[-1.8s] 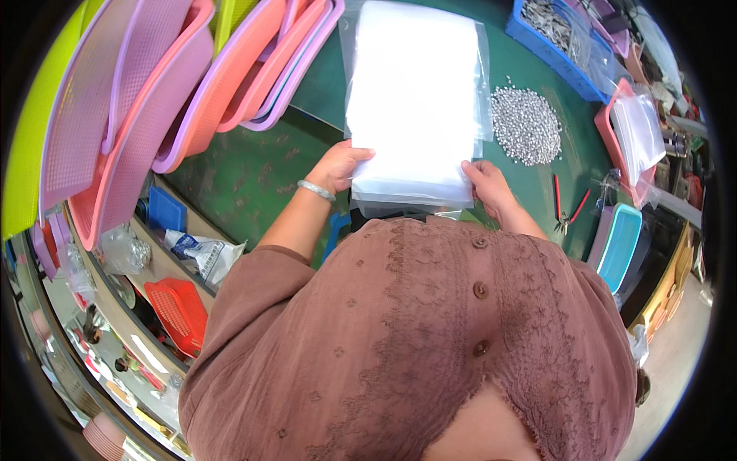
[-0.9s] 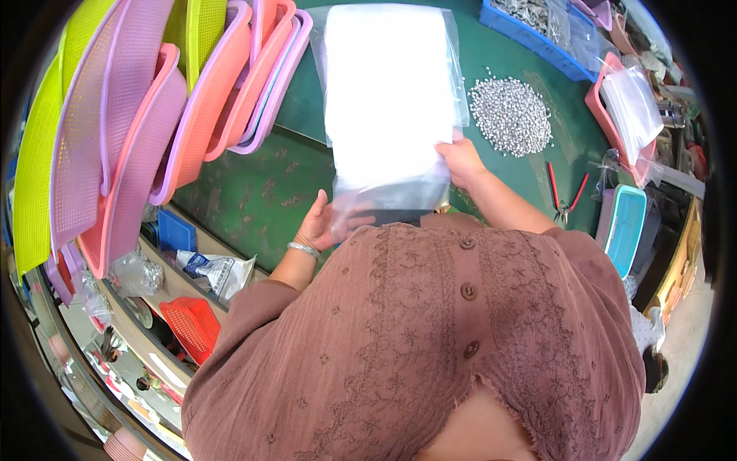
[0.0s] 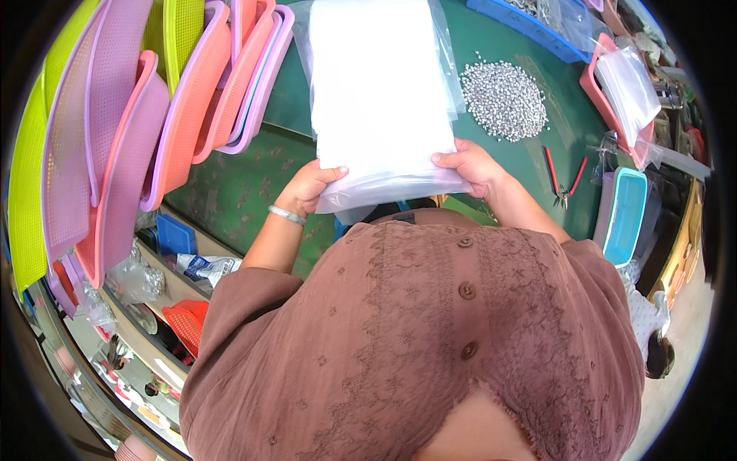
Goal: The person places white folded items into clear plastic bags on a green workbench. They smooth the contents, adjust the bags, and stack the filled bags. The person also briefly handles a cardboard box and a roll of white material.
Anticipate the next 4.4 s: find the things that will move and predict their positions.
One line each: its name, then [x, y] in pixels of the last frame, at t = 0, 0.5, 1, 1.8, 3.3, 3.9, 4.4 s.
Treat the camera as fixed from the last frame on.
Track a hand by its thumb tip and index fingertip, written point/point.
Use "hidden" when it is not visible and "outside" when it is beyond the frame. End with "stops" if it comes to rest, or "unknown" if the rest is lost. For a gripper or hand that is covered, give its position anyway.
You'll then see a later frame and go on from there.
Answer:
large clear plastic bag holding a white stack of bags: [380, 92] [373, 79] stops
bunch of clear plastic bags: [386, 127] [389, 153] [400, 165] [406, 167] outside [369, 1] [380, 61]
left hand: [349, 169]/[357, 160] [334, 146]/[358, 149] [361, 188]/[370, 188] [364, 197]/[375, 194] [365, 68]/[375, 48] [306, 21]/outside [329, 112]/[348, 97]
right hand: [432, 157]/[425, 150] [441, 197]/[429, 183] [447, 188]/[439, 179] [453, 181]/[445, 176] [565, 90]/[553, 66] [424, 38]/[418, 29] [422, 63]/[419, 54]

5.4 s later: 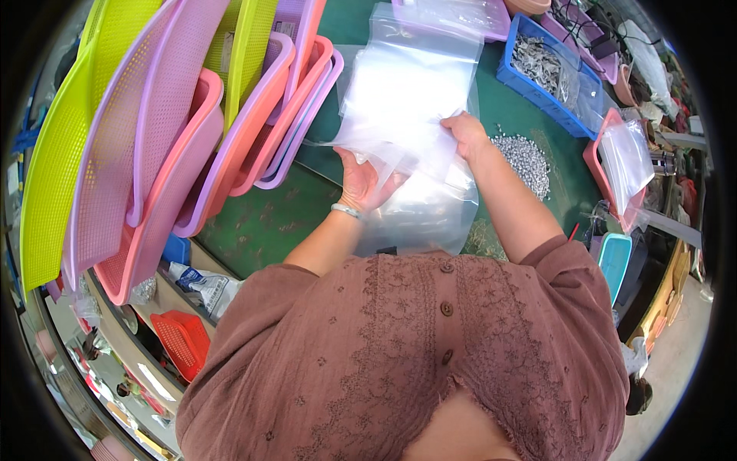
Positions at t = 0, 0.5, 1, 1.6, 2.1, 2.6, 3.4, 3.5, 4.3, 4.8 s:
bunch of clear plastic bags: [409, 98] [418, 108] [426, 94] [426, 87] [421, 154] [414, 169] [432, 166] [431, 159] [432, 152] [425, 161]
left hand: [344, 141]/[389, 133] [342, 196]/[392, 205] [380, 151]/[391, 143] [367, 50]/[399, 55] [345, 94]/[373, 96] [375, 127]/[381, 124] [361, 142]/[384, 122] [361, 144]/[384, 123] [387, 128]/[395, 125] [374, 92]/[390, 107]
right hand: [440, 121]/[438, 112] [457, 110]/[454, 103] [474, 105]/[463, 100] [529, 119]/[513, 86] [459, 151]/[452, 137] [462, 168]/[445, 152] [476, 158]/[459, 152] [475, 156]/[459, 150] [478, 135]/[462, 129] [472, 172]/[454, 162]

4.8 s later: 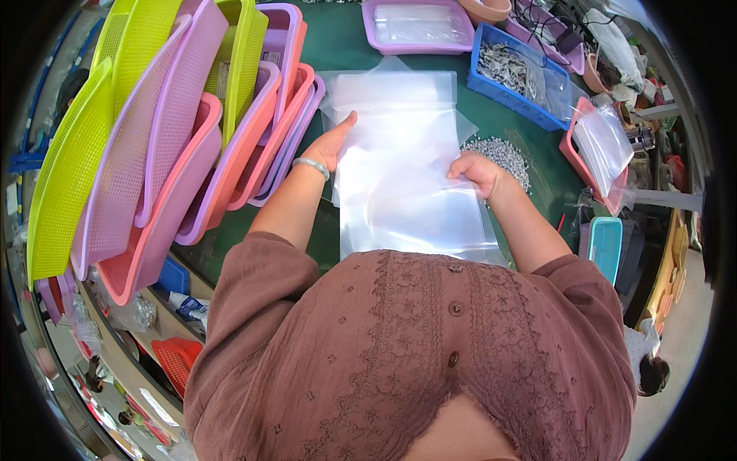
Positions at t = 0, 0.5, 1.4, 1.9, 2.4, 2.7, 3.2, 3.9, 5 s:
bunch of clear plastic bags: [405, 171] [399, 147] [419, 153] [397, 127] [400, 133] [396, 136] [392, 147] [394, 158] [394, 158]
left hand: [354, 112]/[370, 125] [358, 134]/[365, 136] [353, 127]/[359, 130] [361, 136]/[364, 136] [344, 124]/[367, 130] [361, 133]/[369, 136] [362, 147]/[366, 147] [367, 150]/[368, 151] [368, 158]/[369, 152]
right hand: [450, 174]/[433, 169] [436, 138]/[423, 136] [509, 198]/[501, 190] [616, 161]/[604, 143] [476, 141]/[462, 126] [451, 155]/[437, 140] [445, 116]/[449, 103] [394, 108]/[383, 101] [386, 115]/[371, 83]

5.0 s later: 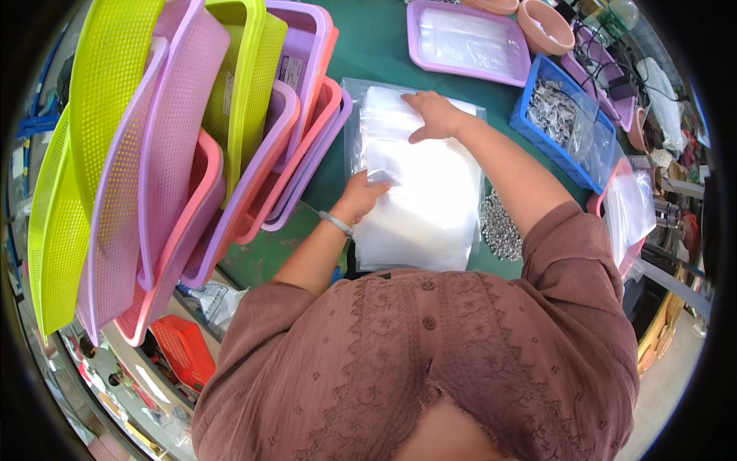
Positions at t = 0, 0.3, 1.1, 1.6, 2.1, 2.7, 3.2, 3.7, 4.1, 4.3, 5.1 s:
bunch of clear plastic bags: [417, 190] [417, 191] [427, 174] [479, 188] [496, 272] [407, 264] [402, 255] [425, 241] [411, 219] [409, 206] hidden
left hand: [389, 184]/[392, 177] [390, 177]/[390, 166] [392, 161]/[398, 153] [450, 166]/[453, 154] [378, 232]/[387, 203] [380, 203]/[378, 200] [384, 204]/[379, 204] [356, 207]/[353, 205] [356, 225]/[357, 223] [357, 226]/[359, 224] [348, 221]/[341, 221]
right hand: [418, 141]/[406, 99] [420, 149]/[405, 125] [483, 108]/[492, 68] [524, 203]/[521, 179] [525, 294]/[517, 276] [438, 278]/[426, 267] [433, 280]/[419, 272] [469, 268]/[452, 259] [438, 225]/[428, 220] [440, 224]/[436, 213] [467, 239]/[471, 244]

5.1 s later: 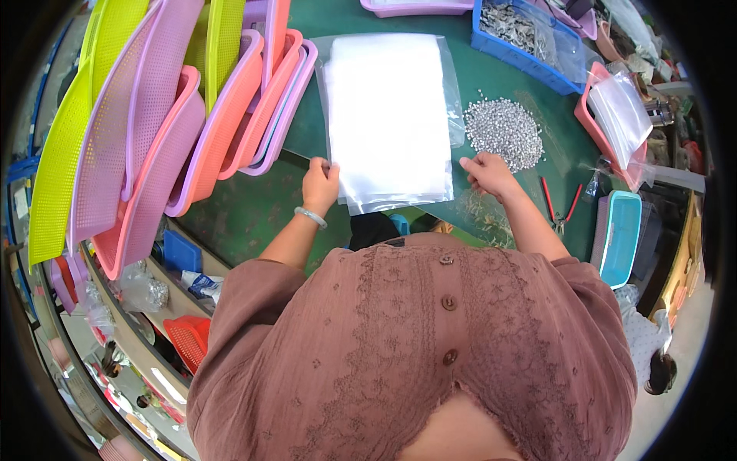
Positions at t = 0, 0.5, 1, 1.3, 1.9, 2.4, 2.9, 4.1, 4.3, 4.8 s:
large clear plastic bag holding a white stack of bags: [389, 119] [389, 114] [392, 76] [406, 83] outside [409, 7] [391, 78] [394, 141] stops
left hand: [335, 165]/[329, 168] [323, 138]/[336, 141] [301, 84]/[313, 100] [314, 58]/[329, 73] outside outside [223, 110]/[245, 128] [354, 173]/[368, 181] [348, 160]/[364, 165] [363, 143]/[362, 141]
right hand: [458, 160]/[465, 168] [461, 124]/[456, 129] [487, 90]/[488, 102] [491, 82]/[492, 90] unknown

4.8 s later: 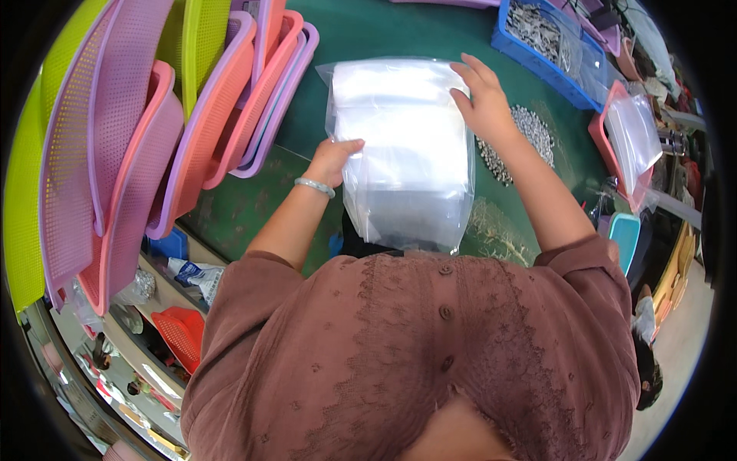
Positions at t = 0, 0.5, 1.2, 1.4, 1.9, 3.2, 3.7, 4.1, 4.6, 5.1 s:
left hand: [363, 141]/[362, 137] [378, 250]/[382, 210] [388, 252]/[379, 248] [370, 216]/[368, 201] [360, 119]/[347, 101] [364, 115]/[346, 103] [354, 105]/[344, 102] [359, 126]/[338, 109] [361, 138]/[338, 112] [359, 137]/[337, 109]
right hand: [455, 94]/[455, 74] [439, 268]/[427, 260] [427, 122]/[465, 108] [433, 107]/[473, 96] [437, 110]/[458, 90] [452, 153]/[465, 126] [388, 110]/[393, 79] [396, 90]/[417, 62] [431, 86]/[475, 75] [446, 106]/[462, 83]

